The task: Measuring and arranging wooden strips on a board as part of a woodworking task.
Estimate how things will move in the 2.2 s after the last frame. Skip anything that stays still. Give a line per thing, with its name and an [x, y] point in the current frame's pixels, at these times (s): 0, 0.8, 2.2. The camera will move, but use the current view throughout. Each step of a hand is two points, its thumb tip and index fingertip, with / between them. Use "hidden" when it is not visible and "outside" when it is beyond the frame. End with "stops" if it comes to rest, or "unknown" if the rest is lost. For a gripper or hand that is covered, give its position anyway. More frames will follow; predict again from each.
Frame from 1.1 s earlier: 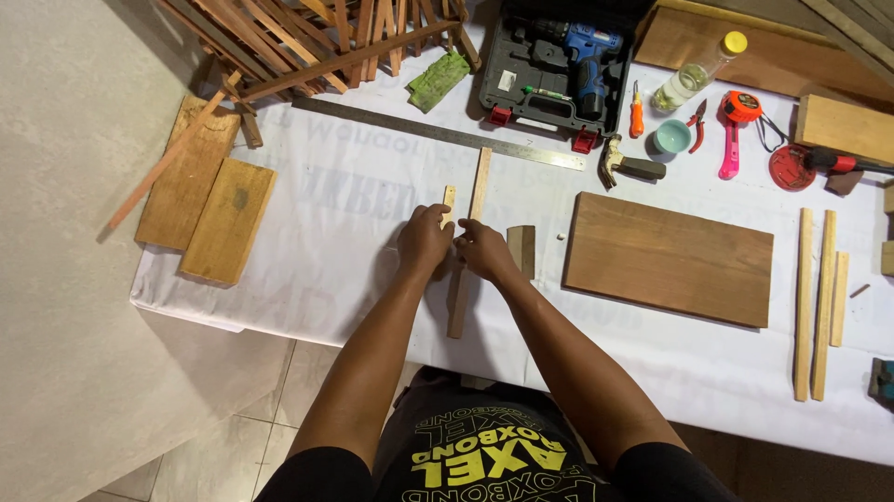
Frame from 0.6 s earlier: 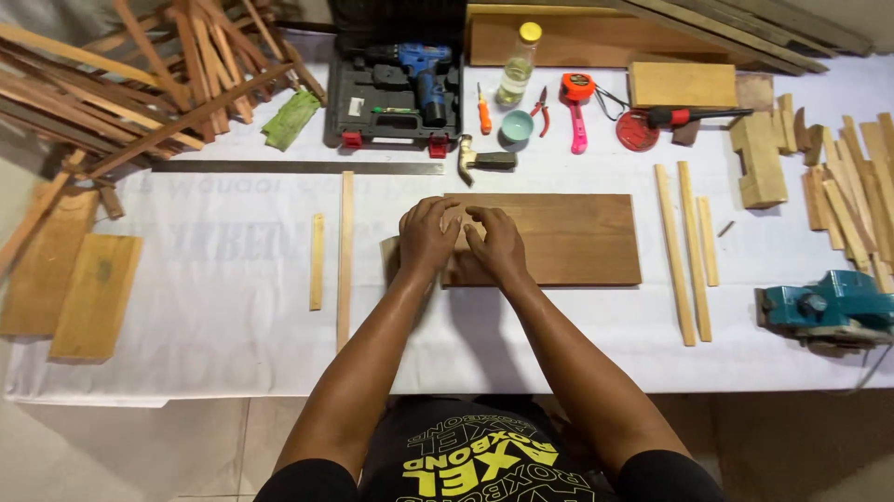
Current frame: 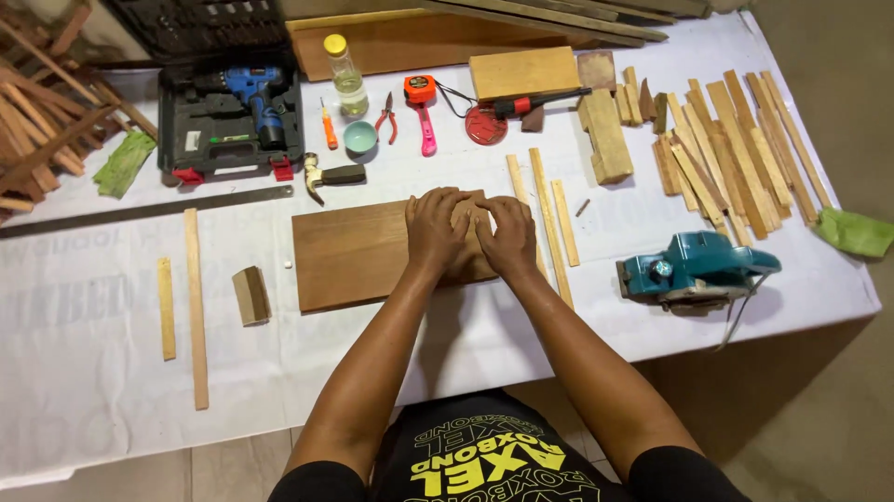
left hand: [468, 216]/[466, 195] [641, 157]/[640, 141] [728, 160]/[717, 160]
right hand: [476, 218]/[478, 201] [647, 163]/[650, 142] [734, 163]/[734, 140]

